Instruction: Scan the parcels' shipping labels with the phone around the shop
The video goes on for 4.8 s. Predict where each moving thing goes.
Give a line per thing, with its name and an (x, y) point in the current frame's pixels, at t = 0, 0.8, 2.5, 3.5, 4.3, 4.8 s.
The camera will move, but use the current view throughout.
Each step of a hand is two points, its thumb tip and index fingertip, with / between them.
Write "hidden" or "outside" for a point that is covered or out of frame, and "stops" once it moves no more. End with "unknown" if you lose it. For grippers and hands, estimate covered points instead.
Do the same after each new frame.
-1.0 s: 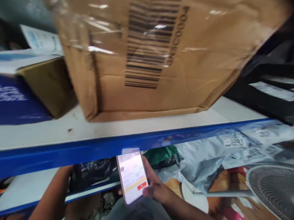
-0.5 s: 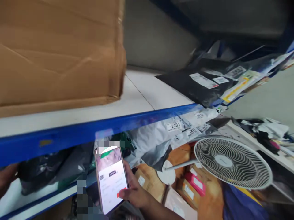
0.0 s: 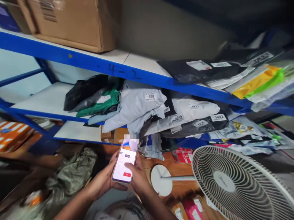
smartphone: (126, 161) outside hidden (134, 215) (132, 204) (131, 200)
cardboard box with printed Chinese characters: hidden hidden (129, 174) (129, 174) (132, 180) (132, 179)
left hand: (118, 159)/(122, 152) outside unknown
right hand: (125, 165)/(130, 152) outside unknown

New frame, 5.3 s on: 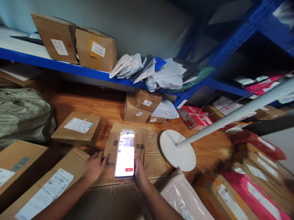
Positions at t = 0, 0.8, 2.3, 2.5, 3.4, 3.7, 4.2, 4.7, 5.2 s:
smartphone: (125, 155) (126, 156) (149, 164) (151, 163) (152, 162) (153, 165) (151, 166) stops
cardboard box with printed Chinese characters: (126, 144) (128, 143) (130, 146) (130, 145) (133, 146) stops
left hand: (106, 154)/(104, 153) (106, 155)/(104, 154) (112, 157)/(108, 159) (114, 142)/(116, 146) (118, 139)/(119, 144) (120, 140)/(119, 143) (118, 140)/(120, 145) stops
right hand: (134, 152)/(129, 145) (127, 169)/(130, 147) (148, 176)/(152, 155) (151, 170)/(155, 154) (152, 169)/(156, 154) (154, 171)/(159, 156) (152, 175)/(155, 156) stops

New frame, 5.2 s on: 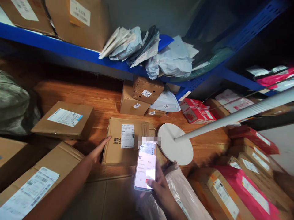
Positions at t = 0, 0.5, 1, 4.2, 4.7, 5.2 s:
smartphone: (146, 165) (145, 166) (146, 165) hidden hidden (42, 197)

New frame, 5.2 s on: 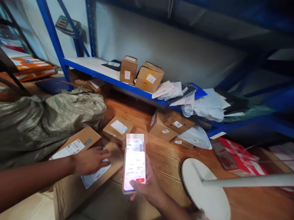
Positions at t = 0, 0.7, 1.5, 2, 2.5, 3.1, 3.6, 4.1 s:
smartphone: (135, 166) (165, 184) (152, 178) (159, 179) (166, 171) (166, 170) stops
small cardboard box with blue-and-white label: (118, 130) (130, 135) (159, 155) stops
long flat cardboard box with white label: (88, 178) (88, 178) (88, 178) (107, 164) (121, 153) (124, 154) stops
left hand: (102, 166)/(109, 163) (125, 140)/(117, 134) (132, 176)/(138, 158) unknown
right hand: (130, 185)/(137, 154) (170, 195)/(163, 175) (156, 185)/(152, 171) (167, 178)/(159, 170) (175, 171)/(167, 163) (176, 169)/(168, 161) stops

